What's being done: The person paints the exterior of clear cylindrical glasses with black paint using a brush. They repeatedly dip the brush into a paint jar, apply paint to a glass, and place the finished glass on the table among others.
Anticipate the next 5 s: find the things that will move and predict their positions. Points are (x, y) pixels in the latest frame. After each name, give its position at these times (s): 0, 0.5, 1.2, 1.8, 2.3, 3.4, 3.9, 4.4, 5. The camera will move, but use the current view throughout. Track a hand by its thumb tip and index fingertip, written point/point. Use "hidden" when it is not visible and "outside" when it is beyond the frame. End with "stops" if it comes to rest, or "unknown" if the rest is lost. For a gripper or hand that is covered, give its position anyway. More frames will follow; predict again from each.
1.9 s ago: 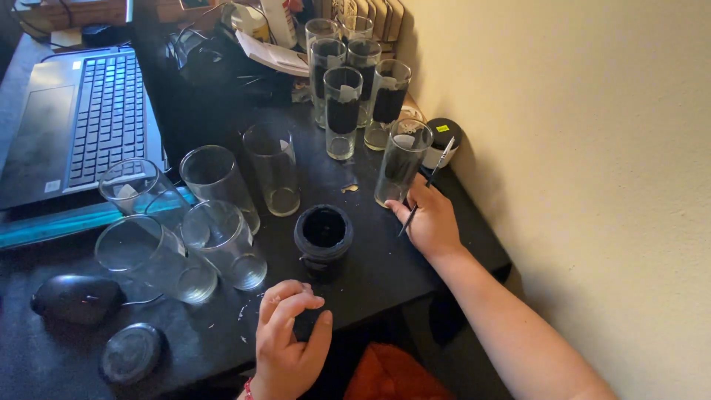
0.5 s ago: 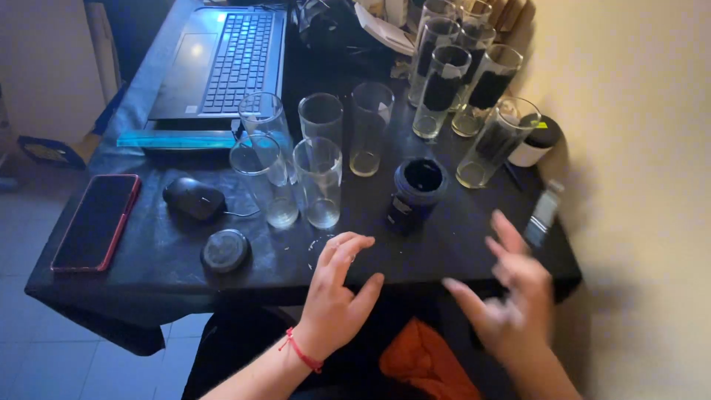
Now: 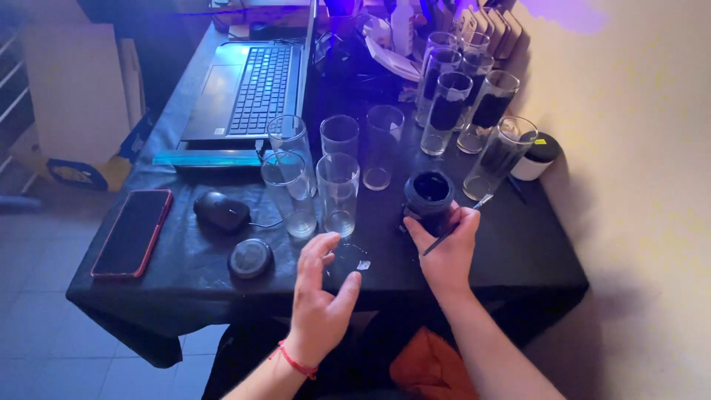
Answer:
paintbrush: (455, 227) (471, 249) (467, 320) (395, 343) (575, 196) (427, 180) (517, 166) (416, 366) outside
open black paint jar: (428, 202) (439, 225) (410, 222) stops
tall clear glass with sticker: (339, 194) (339, 194) (352, 296) outside (329, 359) (328, 365) (324, 363) (339, 390) (334, 391)
left hand: (353, 275)/(339, 239) (350, 240)/(334, 203) (312, 266)/(310, 273) outside outside/(330, 340) (299, 381)/(338, 352) (284, 366)/(336, 352) (285, 364)/(346, 351) (275, 358)/(336, 351)
right hand: (409, 223)/(449, 222) (420, 249)/(463, 248) (411, 375)/(449, 336) outside/(393, 397) (526, 205)/(489, 201) (413, 203)/(413, 201) (527, 156)/(530, 156) (458, 376)/(466, 388) outside

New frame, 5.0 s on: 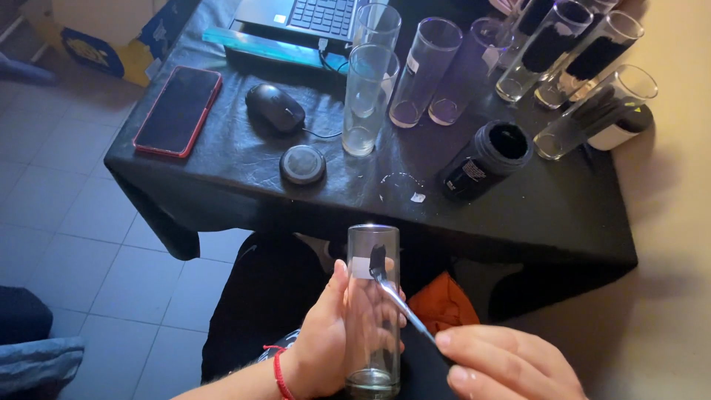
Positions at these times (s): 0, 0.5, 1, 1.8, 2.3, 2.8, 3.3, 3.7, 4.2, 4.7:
paintbrush: (428, 336) (454, 355) (514, 345) (509, 352) (469, 359) (451, 378) (450, 389) (444, 395) (471, 380) (516, 365)
tall clear glass with sticker: (373, 309) (376, 321) (380, 329) (385, 329) (388, 330) (383, 328) (389, 328) stops
left hand: (338, 263)/(397, 270) (345, 274)/(406, 292) (351, 281)/(416, 296) (358, 289)/(411, 287) (367, 299)/(403, 280) (365, 299)/(396, 279) (369, 301)/(400, 272) (370, 299)/(400, 274) (372, 301)/(403, 272) (364, 299)/(411, 286)
right hand: (467, 394)/(455, 364) outside/(479, 388) (542, 360)/(546, 347) outside outside outside/(478, 399) outside outside outside outside

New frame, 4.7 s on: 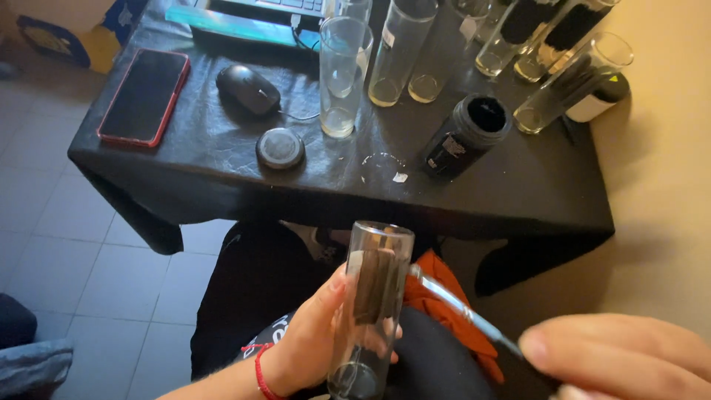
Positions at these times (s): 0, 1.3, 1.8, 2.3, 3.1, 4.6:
paintbrush: (494, 333) (501, 349) (497, 344) (489, 354) (504, 311) (494, 341)
left hand: (345, 280)/(393, 264) (344, 271)/(412, 307) (352, 266)/(405, 337) (352, 271)/(413, 314) (353, 270)/(414, 312) (353, 276)/(399, 266)
right hand: outside/(462, 376) outside/(533, 369) outside/(530, 356) outside/(535, 375) outside/(577, 360) outside/(544, 360)

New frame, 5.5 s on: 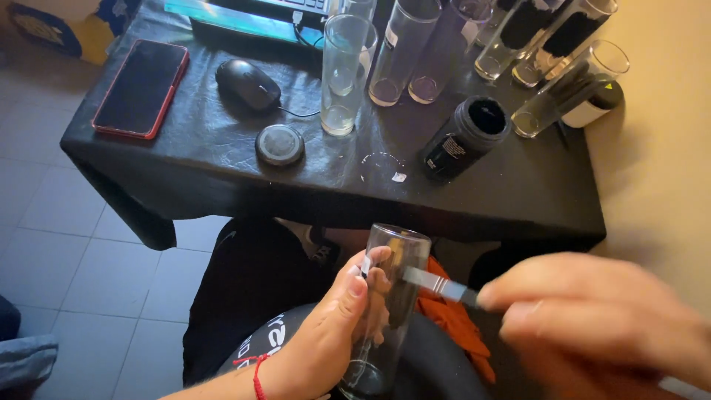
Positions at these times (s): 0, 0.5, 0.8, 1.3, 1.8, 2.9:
paintbrush: (478, 298) (542, 286) (577, 280) (630, 270) (545, 248) (636, 240)
tall clear glass with sticker: (386, 311) (377, 310) (383, 312) (404, 287) (447, 229) (643, 179)
left hand: (359, 280)/(390, 254) (348, 269)/(403, 289) (357, 268)/(421, 320) (367, 255)/(426, 252) (407, 234)/(429, 176) outside

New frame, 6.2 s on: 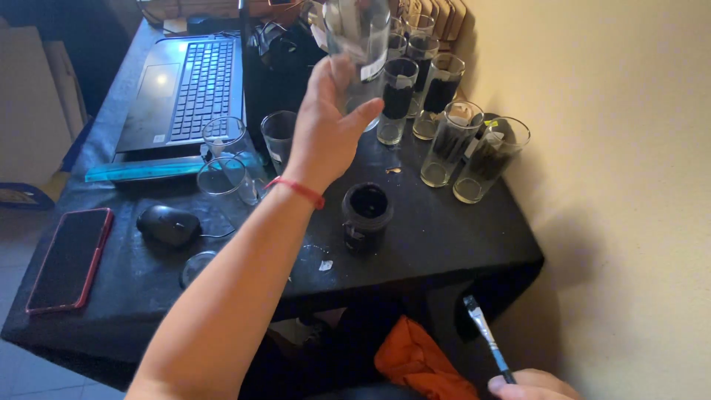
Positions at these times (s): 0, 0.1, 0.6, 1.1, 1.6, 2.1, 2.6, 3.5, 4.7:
paintbrush: (494, 350) (506, 347) (438, 187) (377, 174) (371, 170) (371, 173) (460, 166) outside outside
tall clear glass with sticker: (358, 58) (351, 81) (283, 392) outside outside outside outside outside outside
left hand: (380, 105)/(351, 62) (385, 131)/(335, 59) outside/(295, 344) outside/(288, 397) outside/(284, 362) outside/(283, 364) outside/(280, 376) outside/(302, 398) outside
right hand: outside/(495, 383) (513, 392)/(512, 387) (410, 197)/(408, 194) (362, 192)/(363, 192) (356, 200)/(362, 204) (355, 197)/(360, 198) (445, 158)/(449, 167) outside outside

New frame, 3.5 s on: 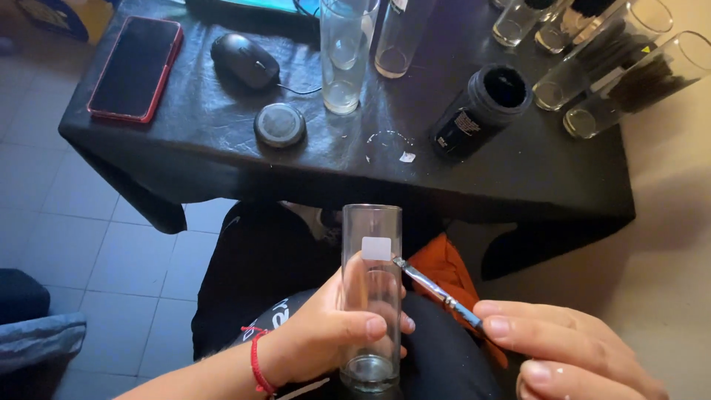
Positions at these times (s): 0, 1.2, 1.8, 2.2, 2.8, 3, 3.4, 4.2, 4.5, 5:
paintbrush: (472, 319) (473, 296) (529, 305) (450, 337) (490, 318) (455, 311) (452, 323) (441, 332) (471, 303) (448, 325)
tall clear glass with sticker: (371, 296) (367, 303) (371, 306) (376, 305) (383, 306) (383, 306) (386, 306) (387, 308) (394, 306) (389, 302)
left hand: (383, 325)/(396, 269) (364, 336)/(399, 279) (369, 342)/(406, 275) (378, 330)/(402, 261) (369, 356)/(391, 240) (379, 361)/(386, 242) (389, 362)/(381, 235) (392, 366)/(385, 235) (401, 369)/(390, 237) (402, 361)/(374, 233)
right hand: outside/(534, 372) (522, 387)/(523, 352) (536, 334)/(528, 313) outside/(503, 376) outside/(554, 365) (499, 388)/(502, 362) outside/(505, 367) outside/(500, 385) (520, 399)/(523, 360) outside/(497, 389)

